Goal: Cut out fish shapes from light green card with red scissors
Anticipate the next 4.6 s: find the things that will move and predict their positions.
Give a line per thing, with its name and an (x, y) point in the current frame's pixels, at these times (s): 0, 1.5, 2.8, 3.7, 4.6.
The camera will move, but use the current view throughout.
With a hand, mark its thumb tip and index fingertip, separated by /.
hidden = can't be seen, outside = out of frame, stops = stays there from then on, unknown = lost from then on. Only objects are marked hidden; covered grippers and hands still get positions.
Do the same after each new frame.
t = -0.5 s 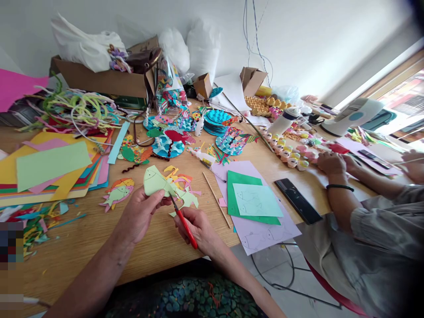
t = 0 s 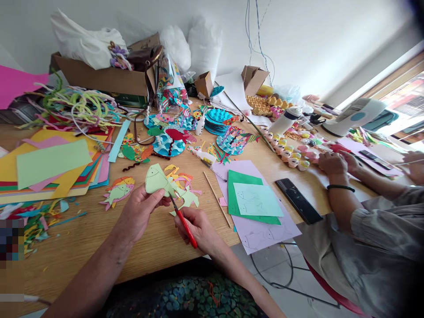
light green card fish: (158, 182) (161, 184) (162, 184) (165, 187) (168, 189)
left hand: (169, 191)/(169, 190) (169, 193)/(172, 193) (168, 192)/(170, 194) (169, 194)/(171, 198) (171, 192)/(170, 199)

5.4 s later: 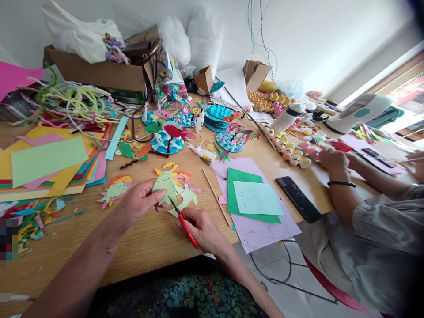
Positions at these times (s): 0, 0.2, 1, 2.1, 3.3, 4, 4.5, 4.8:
red-handled scissors: (184, 224) (184, 224) (184, 223) (182, 217) stops
left hand: (169, 191)/(169, 198) (169, 191)/(168, 197) (167, 191)/(162, 198) (172, 186)/(169, 182) (180, 189)/(173, 184) (181, 190)/(175, 187) (181, 190)/(173, 186) (178, 191)/(171, 187)
right hand: (174, 220)/(188, 230) (174, 221)/(188, 229) (176, 221)/(188, 230) (176, 208)/(169, 222) (176, 207)/(175, 221) (177, 207)/(176, 222) (174, 208)/(176, 222) (172, 209)/(177, 224)

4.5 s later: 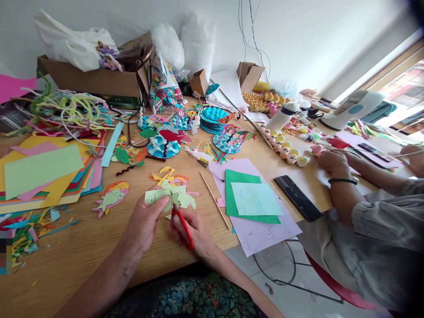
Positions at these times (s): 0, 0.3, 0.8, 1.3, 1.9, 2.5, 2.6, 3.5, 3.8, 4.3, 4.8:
left hand: (177, 196)/(168, 191) (174, 196)/(167, 192) (172, 198)/(165, 193) (174, 199)/(168, 196) (171, 200)/(168, 199) stops

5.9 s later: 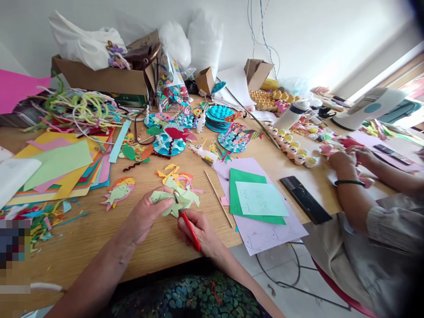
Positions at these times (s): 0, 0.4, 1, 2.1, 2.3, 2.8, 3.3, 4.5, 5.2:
left hand: (176, 200)/(174, 200) (176, 202)/(174, 202) (171, 204)/(169, 206) (170, 202)/(168, 207) (172, 199)/(172, 201) (174, 199)/(175, 199) (177, 202)/(173, 203) (177, 200)/(180, 198) (176, 200)/(177, 201)

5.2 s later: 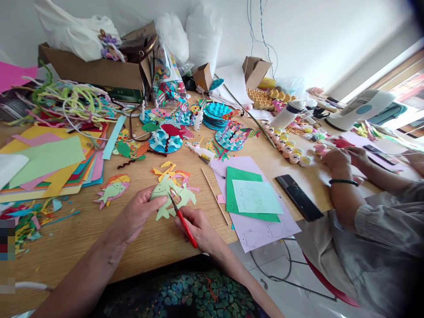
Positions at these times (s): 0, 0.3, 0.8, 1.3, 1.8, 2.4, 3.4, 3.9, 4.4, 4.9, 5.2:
light green card fish: (164, 197) (164, 197) (165, 197) (166, 199) (165, 201) (165, 203) (165, 205) (166, 208) (166, 208) (163, 212) (164, 213)
left hand: (172, 198)/(174, 199) (172, 198)/(172, 201) (171, 196)/(175, 194) (172, 196)/(176, 195) (169, 196)/(170, 199) (171, 196)/(173, 197) (172, 196)/(169, 201) (172, 197)/(167, 207) stops

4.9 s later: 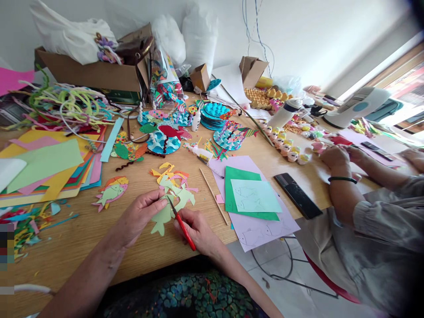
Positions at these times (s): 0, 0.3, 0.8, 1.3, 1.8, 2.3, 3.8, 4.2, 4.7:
red-handled scissors: (182, 224) (182, 225) (183, 224) (183, 225) (184, 228) (185, 230) (188, 223) (189, 209) (184, 196)
light green card fish: (162, 214) (162, 215) (162, 215) (158, 219) (154, 223) (150, 227) (151, 225) (159, 208) (164, 198)
left hand: (171, 201)/(166, 209) (171, 202)/(167, 209) (170, 201)/(167, 210) (168, 203)/(164, 211) (168, 205)/(163, 214) (167, 211)/(161, 218) (167, 211)/(160, 219) (168, 199)/(166, 201) (163, 190)/(164, 195)
right hand: (171, 221)/(183, 231) (172, 221)/(183, 231) (171, 222)/(185, 232) (171, 223)/(183, 233) (172, 227)/(186, 235) (172, 231)/(189, 237) (177, 222)/(191, 230) (175, 210)/(184, 213) (166, 205)/(177, 196)

